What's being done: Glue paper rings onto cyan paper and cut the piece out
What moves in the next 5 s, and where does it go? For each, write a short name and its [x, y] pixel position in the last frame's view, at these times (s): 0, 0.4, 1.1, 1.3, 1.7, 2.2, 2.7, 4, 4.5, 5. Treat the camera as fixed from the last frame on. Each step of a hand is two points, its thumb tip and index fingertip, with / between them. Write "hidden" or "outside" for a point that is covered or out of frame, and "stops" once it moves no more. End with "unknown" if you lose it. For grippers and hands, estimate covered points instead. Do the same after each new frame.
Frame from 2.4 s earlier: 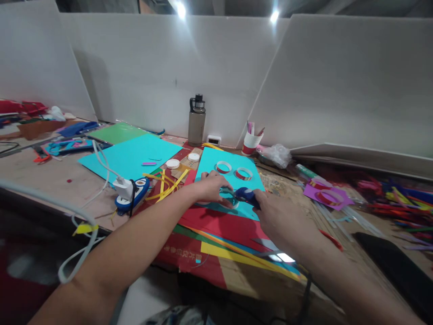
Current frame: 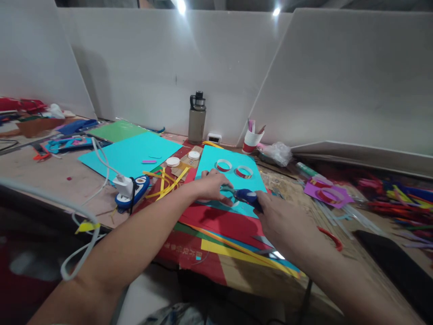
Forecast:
right hand: [262, 208]/[258, 208] [258, 204]/[252, 203] [258, 206]/[256, 206] [259, 208]/[256, 206] [255, 204]/[251, 203] [258, 208]/[255, 208] [261, 205]/[256, 204] [265, 208]/[258, 206] [264, 207]/[258, 206] [265, 209]/[259, 209]

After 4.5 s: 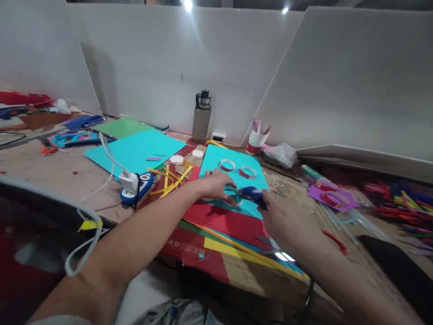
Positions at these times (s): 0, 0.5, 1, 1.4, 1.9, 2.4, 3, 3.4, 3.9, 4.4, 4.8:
left hand: [237, 205]/[237, 189] [238, 204]/[237, 190] [237, 205]/[236, 189] [237, 205]/[237, 189] [238, 205]/[236, 190] [237, 205]/[237, 189] [236, 203]/[237, 189] [236, 203]/[238, 189] [236, 205]/[237, 190] [235, 206]/[237, 190] [228, 199]/[231, 184]

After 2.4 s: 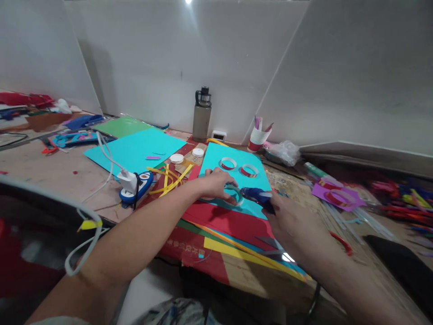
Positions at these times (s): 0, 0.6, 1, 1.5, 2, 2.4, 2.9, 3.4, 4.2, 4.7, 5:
blue hot glue gun: [256, 195] [256, 194] [257, 194] [253, 195] [255, 195] [258, 192] [250, 190] [253, 191] [265, 187] [287, 173] [289, 169]
left hand: [238, 204]/[238, 188] [237, 202]/[238, 188] [236, 202]/[239, 188] [237, 204]/[237, 189] [236, 205]/[238, 188] [228, 199]/[231, 183] [229, 198]/[231, 185] [228, 198]/[231, 187] [229, 197]/[231, 184] [236, 186]/[237, 174] [251, 177]/[249, 174]
right hand: [271, 209]/[266, 210] [266, 207]/[261, 206] [268, 207]/[264, 209] [268, 208]/[261, 207] [269, 209]/[261, 206] [263, 202]/[260, 200] [255, 199]/[253, 198] [260, 201]/[257, 198] [268, 199]/[265, 195] [284, 187]/[275, 179] [282, 183]/[275, 178]

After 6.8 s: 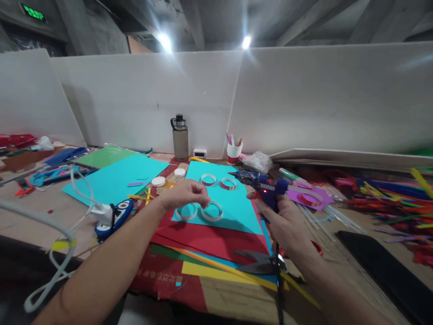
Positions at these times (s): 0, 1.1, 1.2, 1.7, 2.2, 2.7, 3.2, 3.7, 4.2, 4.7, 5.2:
blue hot glue gun: [264, 184] [278, 182] [280, 182] [294, 187] [289, 189] [283, 190] stops
red and white paper ring: [228, 184] [228, 184] [228, 184] [239, 194] [241, 215] [242, 215] [239, 214] stops
right hand: [255, 197]/[252, 195] [268, 197]/[265, 191] [271, 197]/[269, 192] [280, 200]/[277, 198] [278, 205]/[275, 194] [275, 205]/[272, 193] [273, 206]/[270, 197] [273, 206]/[270, 198] [274, 206]/[270, 197] [274, 205]/[270, 193] [275, 205]/[270, 194]

